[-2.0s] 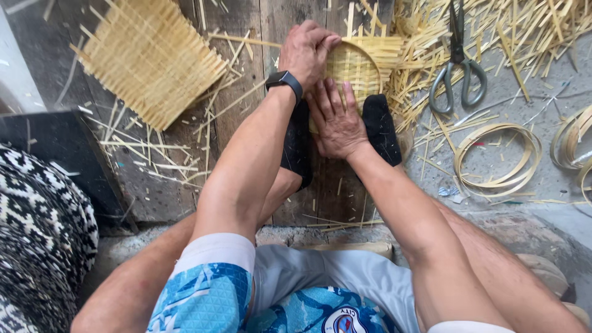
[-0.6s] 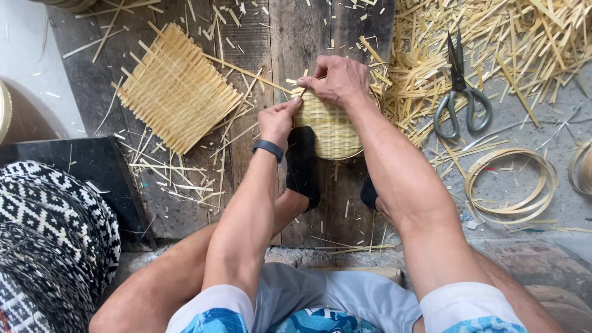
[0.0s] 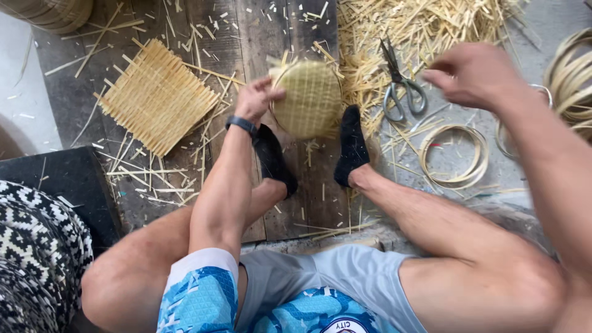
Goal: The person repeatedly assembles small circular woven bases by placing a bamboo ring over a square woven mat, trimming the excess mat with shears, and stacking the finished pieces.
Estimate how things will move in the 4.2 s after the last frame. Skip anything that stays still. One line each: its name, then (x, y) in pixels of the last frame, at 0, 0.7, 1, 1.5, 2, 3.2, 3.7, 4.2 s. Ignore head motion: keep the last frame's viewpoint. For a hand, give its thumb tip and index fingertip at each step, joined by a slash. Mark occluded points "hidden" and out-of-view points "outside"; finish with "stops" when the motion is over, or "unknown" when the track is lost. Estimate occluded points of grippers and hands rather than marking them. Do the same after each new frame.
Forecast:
round woven bamboo base with rim: (306, 99) (317, 114) (315, 101) (318, 104) (322, 99) (320, 101) stops
round wooden mold with knob: hidden (317, 117) (314, 103) (320, 106) stops
large metal shears: (398, 81) (398, 81) (398, 81) (394, 81) (390, 118) (363, 114) (363, 111) (358, 112)
left hand: (285, 90)/(281, 76) (281, 148)/(287, 140) (260, 114)/(261, 108) (317, 133)/(317, 94) (338, 117)/(318, 81) (331, 124)/(314, 82) (329, 126)/(323, 81) (339, 124)/(320, 80)
right hand: (423, 72)/(428, 64) (304, 143)/(301, 105) (304, 130)/(295, 99) (379, 88)/(386, 81) (392, 134)/(400, 127) (382, 107)/(391, 107) (378, 104)/(391, 103) (381, 106)/(387, 107)

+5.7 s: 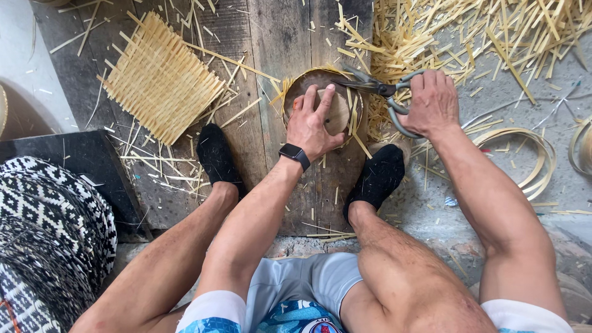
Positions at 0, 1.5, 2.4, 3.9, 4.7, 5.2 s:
round woven bamboo base with rim: (322, 107) (323, 106) (325, 104) (340, 113) (340, 114) (344, 109)
round wooden mold with knob: (324, 108) (322, 107) (323, 106) (335, 118) (337, 116) (341, 108)
large metal shears: (386, 90) (378, 85) (384, 90) (436, 69) stops
left hand: (338, 139)/(333, 85) (338, 135)/(336, 87) (337, 133)/(326, 81) (333, 83)/(335, 70) (305, 114)/(304, 118) (307, 125)/(311, 128)
right hand: (394, 103)/(417, 92) (395, 98)/(413, 90) (400, 98)/(417, 92) (366, 101)/(369, 95) (373, 124)/(373, 123) (378, 128)/(375, 124)

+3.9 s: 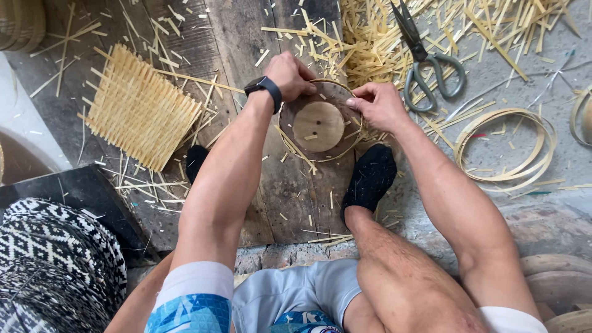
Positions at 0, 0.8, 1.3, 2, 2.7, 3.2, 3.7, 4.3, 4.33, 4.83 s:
round woven bamboo base with rim: (321, 120) (322, 121) (324, 116) (302, 105) (297, 127) outside outside hidden hidden hidden
round wooden mold with knob: (320, 122) (322, 120) (324, 112) (324, 111) (328, 134) (374, 149) (363, 149) (293, 119) (294, 119) (298, 116)
left hand: (310, 90)/(311, 76) (287, 124)/(287, 127) (291, 135)/(296, 136) (292, 150)/(285, 129) (283, 116)/(290, 106) (101, 3)/(116, 5) (135, 17)/(154, 26) (248, 119)/(241, 106) (240, 120)/(232, 105) (156, 134)/(149, 122)
right hand: (347, 104)/(351, 97) (358, 127)/(359, 125) (361, 133)/(359, 127) (340, 135)/(366, 109) (316, 160)/(329, 127) (380, 165)/(371, 147) (369, 168)/(364, 146) (304, 136)/(307, 126) (307, 137)/(310, 130) (344, 140)/(342, 137)

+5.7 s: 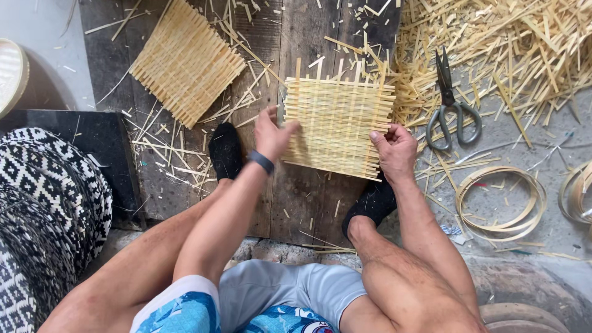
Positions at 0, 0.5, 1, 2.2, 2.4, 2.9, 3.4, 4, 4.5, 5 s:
woven bamboo mat: (337, 126) (342, 122) (342, 123) (353, 115) stops
thin bamboo ring: (500, 203) (500, 203) (500, 203) (530, 202) (581, 239) (449, 240) (405, 262) (407, 189) (396, 184) (377, 137)
left hand: (301, 127)/(286, 113) (296, 128)/(278, 125) (325, 158)/(322, 163) (359, 182)/(358, 180) (390, 191)/(389, 186) (416, 174)/(441, 176) (381, 150)/(382, 204) (362, 137)/(364, 154) (349, 121)/(337, 147) (301, 97)/(304, 129)
right hand: (373, 132)/(377, 128) (376, 131)/(383, 127) (377, 133)/(383, 130) (503, 217)/(505, 216) (535, 229)/(539, 229) (455, 249)/(488, 230) (375, 220)/(382, 221) (422, 173)/(455, 143) (409, 146)/(432, 158) (485, 132)/(435, 150)

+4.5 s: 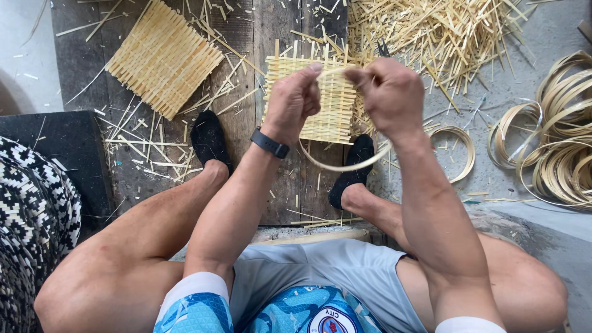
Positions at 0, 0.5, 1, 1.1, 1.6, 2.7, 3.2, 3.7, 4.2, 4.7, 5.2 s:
woven bamboo mat: (310, 99) (310, 99) (310, 99) (310, 99) (310, 99) (310, 99) (310, 99) (310, 99) (303, 74) (307, 75) (302, 97)
thin bamboo ring: (350, 118) (328, 79) (318, 97) (317, 97) (310, 71) (294, 81) (292, 86) (292, 85) (293, 68) (298, 70) (302, 80)
left hand: (308, 63)/(301, 88) (266, 52)/(271, 79) (278, 48)/(266, 74) (275, 45)/(263, 72) (255, 65)/(272, 76) (261, 94)/(255, 89) (260, 96)/(255, 92) (259, 88)/(255, 88) (287, 51)/(285, 46) (291, 55)/(292, 50) (296, 62)/(294, 63)
right hand: (355, 70)/(372, 91) (401, 56)/(373, 78) (384, 70)/(365, 107) (381, 71)/(363, 108) (369, 69)/(362, 60) (328, 91)/(331, 87) (327, 91)/(331, 90) (328, 93)/(331, 90) (279, 124)/(282, 85) (280, 110)/(282, 91) (308, 58)/(309, 68)

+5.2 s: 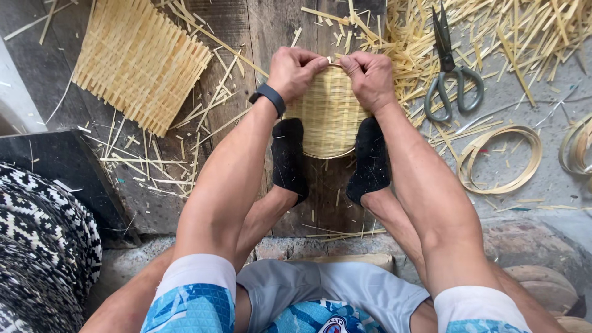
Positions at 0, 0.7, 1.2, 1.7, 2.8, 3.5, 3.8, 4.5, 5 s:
round wooden mold with knob: hidden hidden hidden (338, 119) (344, 121) (335, 112) (344, 117) (342, 112) (342, 108)
large metal shears: (449, 67) (449, 67) (449, 67) (449, 67) (438, 82) (414, 113) (391, 98) (401, 96) (404, 97)
thin bamboo ring: (331, 111) (324, 116) (324, 117) (337, 122) (343, 121) (335, 112) (344, 117) (342, 112) (342, 108)
left hand: (324, 64)/(322, 63) (286, 96)/(286, 99) (301, 112)/(293, 91) (322, 163)/(330, 151) (360, 144)/(335, 99) (354, 141)/(336, 90) (349, 145)/(356, 96) (357, 136)/(343, 85) (358, 131)/(339, 79)
right hand: (341, 60)/(341, 71) (290, 78)/(317, 81) (484, 98)/(495, 84) (407, 163)/(415, 145) (427, 99)/(446, 89) (410, 131)/(436, 115) (408, 111)/(422, 104) (410, 110)/(429, 98) (410, 112)/(428, 101)

